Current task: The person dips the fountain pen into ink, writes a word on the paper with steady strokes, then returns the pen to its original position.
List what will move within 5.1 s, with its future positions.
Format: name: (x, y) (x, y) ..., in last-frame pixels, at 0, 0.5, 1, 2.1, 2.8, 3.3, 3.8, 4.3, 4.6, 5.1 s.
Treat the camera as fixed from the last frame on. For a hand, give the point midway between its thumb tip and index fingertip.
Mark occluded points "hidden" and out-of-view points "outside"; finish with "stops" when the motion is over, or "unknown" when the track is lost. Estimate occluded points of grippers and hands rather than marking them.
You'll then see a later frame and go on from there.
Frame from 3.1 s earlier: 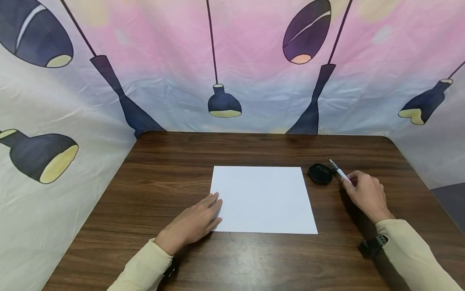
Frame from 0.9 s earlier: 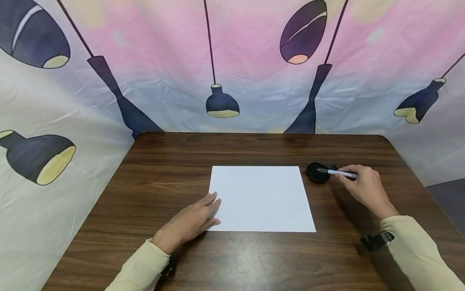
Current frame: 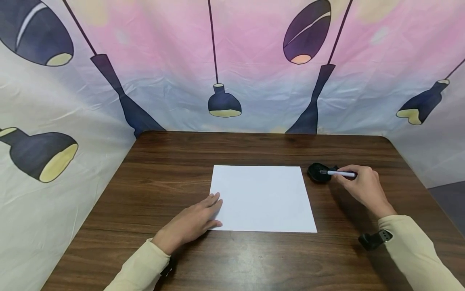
white fountain pen with black grip: (338, 173) (338, 174) (340, 174) (328, 165) (294, 166) (267, 166) (250, 165) (236, 169) (232, 169) (231, 170)
right hand: (333, 174) (333, 174) (334, 175) (322, 166) (287, 169) (260, 168) (243, 168) (229, 170) (224, 171) (224, 172)

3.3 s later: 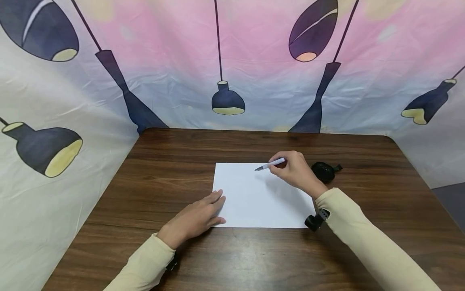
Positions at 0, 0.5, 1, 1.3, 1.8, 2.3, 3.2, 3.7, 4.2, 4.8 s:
white fountain pen with black grip: (270, 164) (254, 163) (239, 167) (235, 167) (234, 168) (235, 168) (239, 169) (241, 169) (244, 169) (249, 169)
right hand: (264, 166) (247, 166) (232, 168) (228, 169) (228, 170) (229, 170) (233, 171) (235, 171) (238, 171) (242, 171)

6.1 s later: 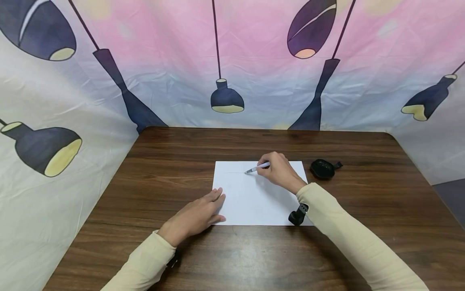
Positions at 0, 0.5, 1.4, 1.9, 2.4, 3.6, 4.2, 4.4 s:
white fountain pen with black grip: (257, 167) (261, 168) (267, 167) (271, 167) (276, 167) (285, 167) (291, 167) (292, 167)
right hand: (251, 169) (256, 169) (262, 169) (265, 169) (270, 169) (281, 169) (286, 169) (288, 169)

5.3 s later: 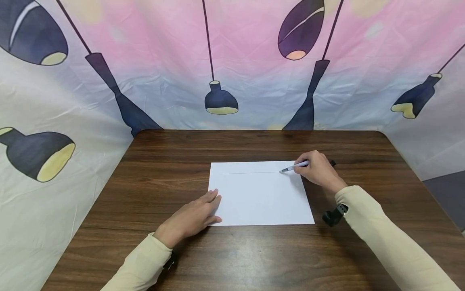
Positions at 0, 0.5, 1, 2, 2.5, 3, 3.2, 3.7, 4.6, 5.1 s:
white fountain pen with black grip: (294, 167) (298, 167) (303, 167) (307, 167) (308, 168) (307, 166) (306, 161) (295, 155) (276, 156) (266, 159)
right hand: (290, 168) (294, 168) (299, 169) (302, 169) (303, 170) (302, 168) (301, 163) (290, 157) (270, 158) (260, 160)

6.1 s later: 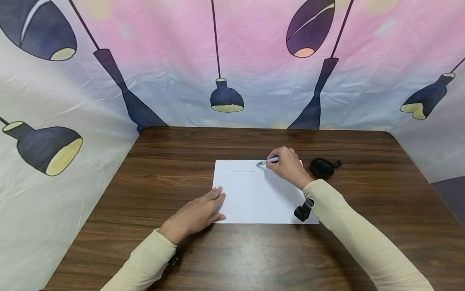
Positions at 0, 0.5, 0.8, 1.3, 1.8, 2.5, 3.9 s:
white fountain pen with black grip: (268, 161) (268, 162) (268, 163) (268, 164) (269, 165) (269, 167) (269, 172)
right hand: (262, 163) (262, 164) (262, 164) (262, 165) (263, 167) (263, 168) (262, 174)

